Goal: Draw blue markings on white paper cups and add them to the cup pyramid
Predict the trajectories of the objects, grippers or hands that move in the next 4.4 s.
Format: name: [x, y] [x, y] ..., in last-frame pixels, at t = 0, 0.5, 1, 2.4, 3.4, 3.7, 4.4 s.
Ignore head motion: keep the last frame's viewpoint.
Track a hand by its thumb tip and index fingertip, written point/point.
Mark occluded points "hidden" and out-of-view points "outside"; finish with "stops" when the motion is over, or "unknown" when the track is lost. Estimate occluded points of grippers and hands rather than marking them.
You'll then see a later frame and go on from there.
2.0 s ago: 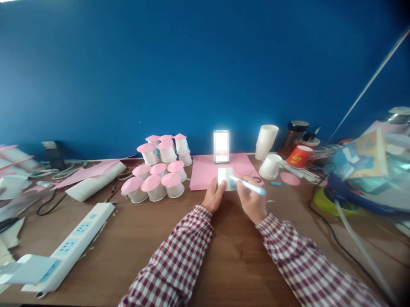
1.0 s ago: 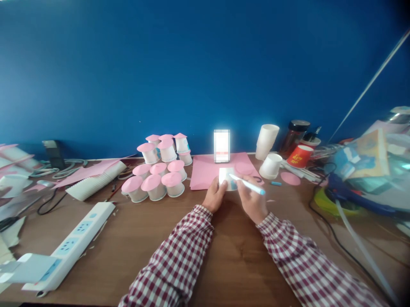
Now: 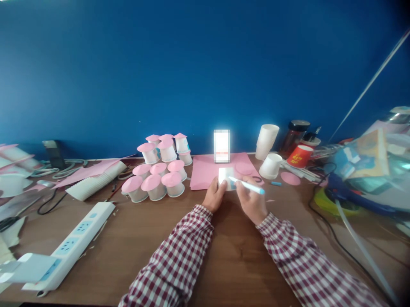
white paper cup with blue markings: [226, 178] [226, 178] [226, 178] [221, 173] [223, 171] [228, 170] [217, 175]
left hand: [225, 181]/[227, 177] [225, 180]/[227, 178] [225, 181]/[227, 178] [213, 174]/[222, 172] [212, 172]/[228, 173] [225, 179]/[230, 176] [225, 182]/[224, 180]

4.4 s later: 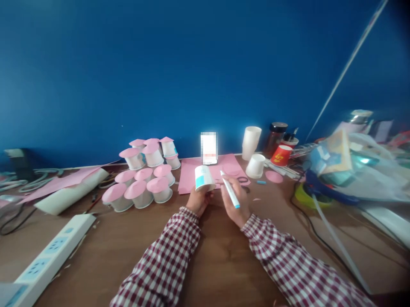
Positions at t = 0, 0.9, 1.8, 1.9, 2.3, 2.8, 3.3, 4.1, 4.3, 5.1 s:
right hand: [224, 186]/[222, 177] [223, 187]/[218, 178] [223, 190]/[221, 189] [222, 190]/[220, 190] stops

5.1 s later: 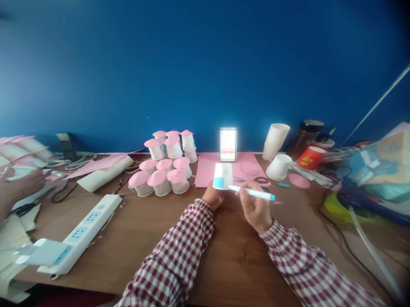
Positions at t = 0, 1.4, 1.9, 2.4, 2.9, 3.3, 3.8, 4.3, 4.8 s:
white and blue marker: [252, 192] [254, 191] [252, 192] [255, 191] [253, 191] [255, 190] [254, 189] [256, 188] [266, 186]
right hand: [241, 190]/[240, 190] [244, 189]/[242, 190] [243, 189]/[241, 190] [244, 188]/[243, 190] [244, 188]/[242, 190] [245, 187]/[243, 188] [245, 187]/[243, 189] [247, 186]/[244, 188] [257, 181]/[251, 180]

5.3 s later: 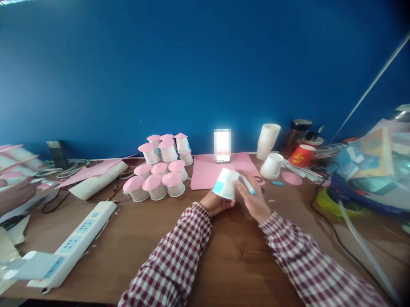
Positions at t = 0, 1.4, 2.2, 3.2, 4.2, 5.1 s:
white paper cup with blue markings: [226, 184] [233, 179] [222, 173] [223, 173] stops
left hand: [232, 185]/[240, 184] [226, 185]/[230, 183] [217, 180]/[218, 180] stops
right hand: [237, 180]/[237, 172] [241, 178]/[249, 166] [238, 184]/[237, 187] [237, 184]/[236, 186] [239, 181]/[239, 184] [242, 180]/[241, 183]

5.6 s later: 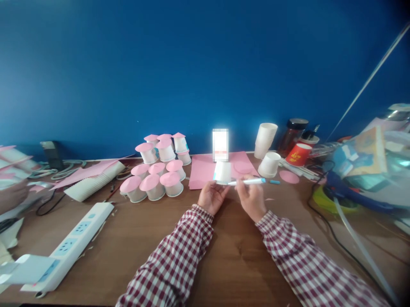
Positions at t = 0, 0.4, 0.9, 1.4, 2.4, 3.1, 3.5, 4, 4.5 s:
white paper cup with blue markings: [222, 173] [223, 173] [223, 173] [232, 178] [233, 179] [228, 175] stops
left hand: [217, 181]/[217, 180] [217, 181]/[217, 181] [216, 181]/[218, 179] [220, 181]/[223, 183] [229, 187]/[230, 189] stops
right hand: [238, 180]/[238, 183] [240, 178]/[240, 183] [244, 177]/[242, 180] [241, 176]/[248, 164] [243, 175]/[249, 164] [240, 181]/[240, 183] stops

